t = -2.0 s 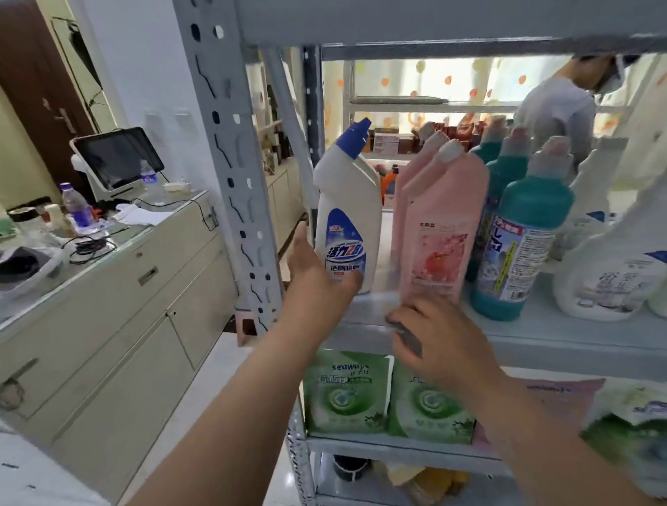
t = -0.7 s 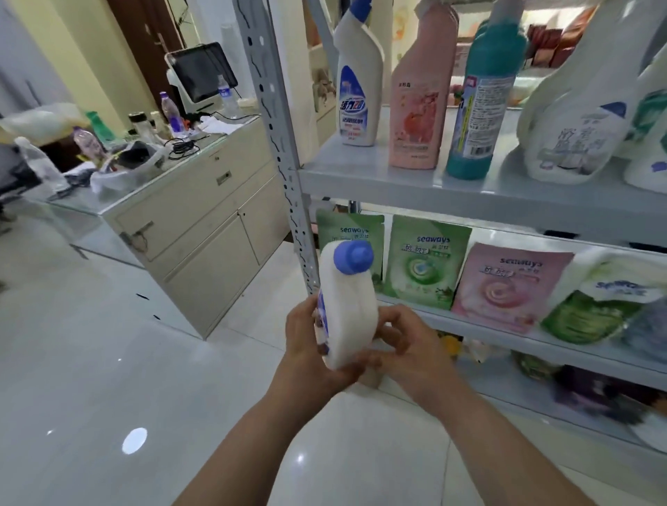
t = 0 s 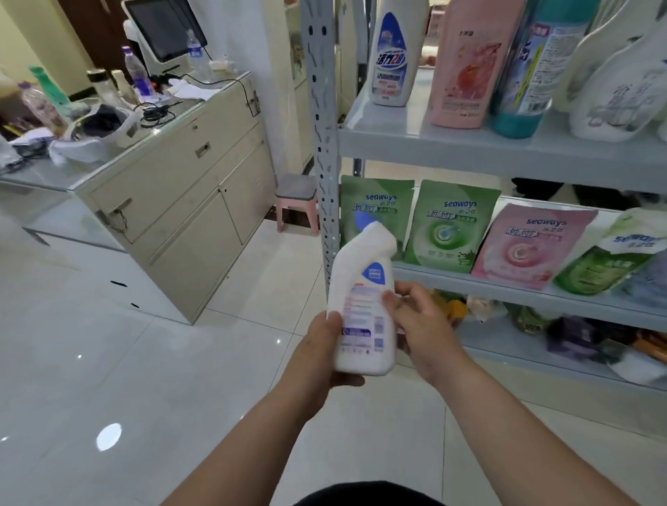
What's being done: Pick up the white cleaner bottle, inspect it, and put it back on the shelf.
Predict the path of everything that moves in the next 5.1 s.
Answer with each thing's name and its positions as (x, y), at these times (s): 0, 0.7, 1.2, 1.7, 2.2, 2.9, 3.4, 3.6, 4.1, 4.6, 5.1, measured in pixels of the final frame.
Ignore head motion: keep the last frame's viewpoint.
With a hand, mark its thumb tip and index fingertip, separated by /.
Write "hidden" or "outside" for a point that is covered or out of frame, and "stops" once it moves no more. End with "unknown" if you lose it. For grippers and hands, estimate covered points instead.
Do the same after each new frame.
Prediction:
white cleaner bottle with blue cap: (364, 300) (306, 350) (357, 327) (428, 298) (465, 171) (461, 64) (465, 71) (454, 64) (389, 30) (395, 37) (398, 36)
white cleaner bottle with blue cap: (396, 40) (396, 40) (396, 40) (396, 40) (396, 40) (397, 32) (392, 51) (355, 81) (361, 196) stops
left hand: (341, 311)/(354, 317) (292, 357)/(305, 354) (336, 372)/(331, 330) (431, 325)/(412, 298) (442, 174)/(442, 176) (411, 67)/(389, 46) (399, 94)/(379, 74) (367, 127)/(352, 101) (362, 227)/(350, 202) stops
right hand: (383, 291)/(380, 291) (325, 307)/(339, 301) (402, 259)/(394, 280) (462, 220)/(461, 214) (489, 157)/(500, 114) (477, 53)/(502, 5) (478, 61)/(501, 17) (462, 58)/(488, 7) (399, 29)/outside (405, 29)/outside (410, 39)/outside

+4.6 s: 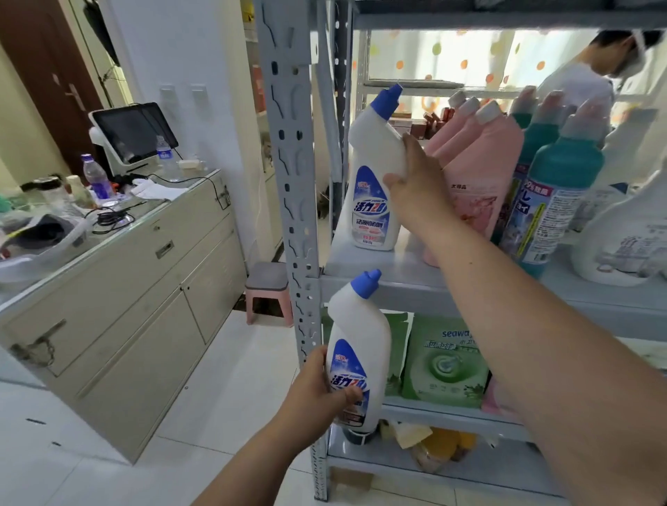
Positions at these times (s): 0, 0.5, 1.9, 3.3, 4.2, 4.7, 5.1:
white cleaner bottle with blue cap: (375, 174) (377, 173) (374, 198) stops
white cleaner bottle with blue cap: (359, 355) (357, 350) outside outside outside outside outside
left hand: (360, 392)/(344, 361) (358, 386)/(341, 354) outside/(422, 484) outside outside outside outside
right hand: (388, 173)/(395, 141) (393, 180)/(410, 129) outside outside outside (577, 485)/outside (570, 453)/(558, 448)

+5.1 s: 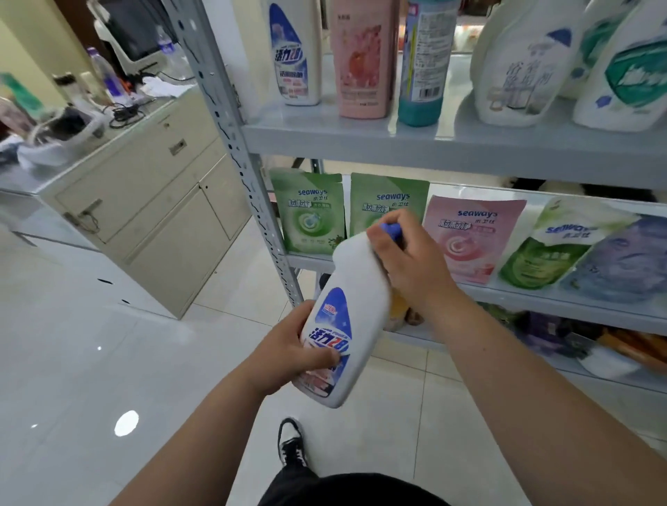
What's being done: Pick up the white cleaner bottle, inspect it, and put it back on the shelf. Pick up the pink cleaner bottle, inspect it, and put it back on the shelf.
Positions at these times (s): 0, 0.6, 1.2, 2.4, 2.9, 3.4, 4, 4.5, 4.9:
white cleaner bottle with blue cap: (349, 315) (281, 61) (275, 30) stops
pink cleaner bottle: (364, 50) (364, 50) (364, 50) (361, 40) (364, 120) (319, 235) (259, 297) (273, 304) (336, 305)
left hand: (341, 360)/(336, 317) (249, 154)/(254, 155) (284, 175)/(287, 126) (361, 103)/(342, 78) (369, 185)/(351, 156) (318, 243)/(340, 272) (261, 342)/(253, 291) (264, 304)/(282, 334) (325, 308)/(338, 317)
right hand: (368, 227)/(375, 234) (281, 63)/(297, 12) (270, 22)/outside (400, 162)/(404, 136) (378, 146)/(373, 125) (319, 199)/(325, 206) (220, 334)/(256, 263) (298, 269)/(260, 283) (346, 275)/(353, 268)

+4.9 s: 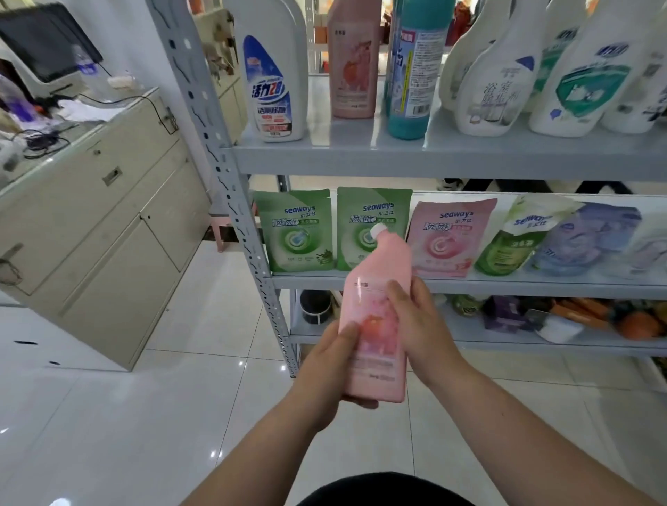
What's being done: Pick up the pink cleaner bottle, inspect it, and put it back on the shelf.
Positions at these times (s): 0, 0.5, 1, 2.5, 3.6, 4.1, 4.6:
pink cleaner bottle: (376, 316) (396, 294) (388, 303) (336, 183) (477, 50) (463, 48) (465, 50)
left hand: (364, 321)/(371, 328) (382, 300)/(383, 301) (398, 338)/(387, 321) (343, 265)/(344, 206) (356, 76)/(324, 42) (358, 81)/(327, 57) (351, 100)/(336, 75)
right hand: (386, 284)/(383, 277) (389, 283)/(395, 251) (388, 292)/(382, 277) (313, 191)/(341, 147) (464, 62)/(502, 20) (447, 65)/(485, 26) (450, 97)/(485, 50)

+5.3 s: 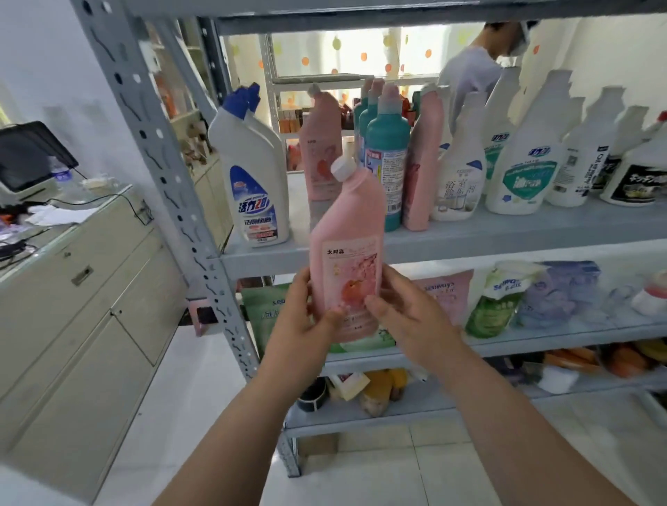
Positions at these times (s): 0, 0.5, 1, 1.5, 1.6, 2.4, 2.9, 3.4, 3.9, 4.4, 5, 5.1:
pink cleaner bottle: (348, 254) (394, 428) (468, 408) (494, 409) (508, 424) (454, 388) (435, 377) (377, 383) (347, 398) (343, 326) (396, 197) (398, 190)
left hand: (341, 307)/(329, 268) (359, 440)/(375, 428) (465, 465)/(422, 391) (468, 437)/(489, 443) (493, 432)/(522, 451) (449, 435)/(432, 399) (428, 411)/(402, 363) (383, 425)/(362, 393) (350, 426)/(348, 405) (333, 338)/(349, 336) (338, 186)/(333, 171) (340, 173)/(327, 154)
right hand: (363, 296)/(358, 264) (410, 365)/(373, 364) (453, 465)/(430, 363) (488, 366)/(461, 375) (492, 371)/(457, 391) (454, 387)/(448, 351) (416, 364)/(416, 343) (406, 300)/(402, 329) (357, 290)/(351, 300) (342, 299)/(343, 279) (397, 196)/(411, 167) (394, 190)/(412, 161)

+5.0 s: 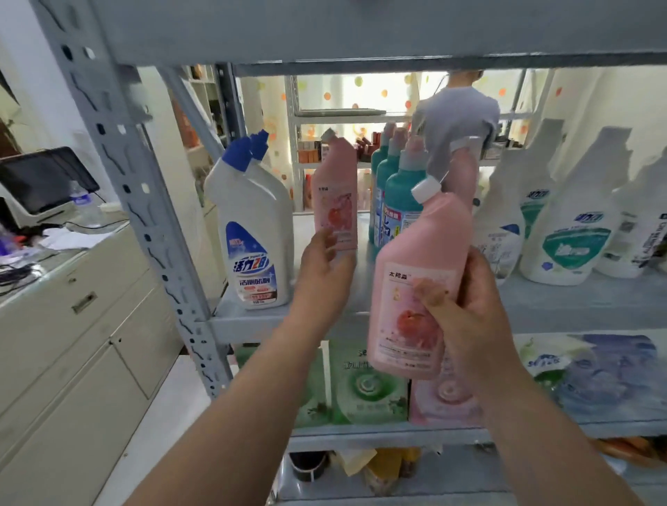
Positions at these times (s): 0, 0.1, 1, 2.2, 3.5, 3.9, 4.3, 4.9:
pink cleaner bottle: (419, 284) (420, 275) (417, 266) (335, 228) (330, 204) stops
pink cleaner bottle: (336, 193) (335, 189) (337, 231) (287, 331) (296, 341) (334, 410) outside outside
left hand: (349, 246)/(344, 228) (352, 228)/(339, 206) (347, 260)/(323, 244) (293, 366)/(272, 342) (297, 377)/(281, 352) (319, 462)/(309, 432) outside outside
right hand: (420, 280)/(438, 241) (417, 269)/(439, 232) (413, 265)/(433, 231) (332, 230)/(335, 158) (309, 278)/(303, 261) (344, 425)/(349, 375) (410, 496)/(381, 488) outside

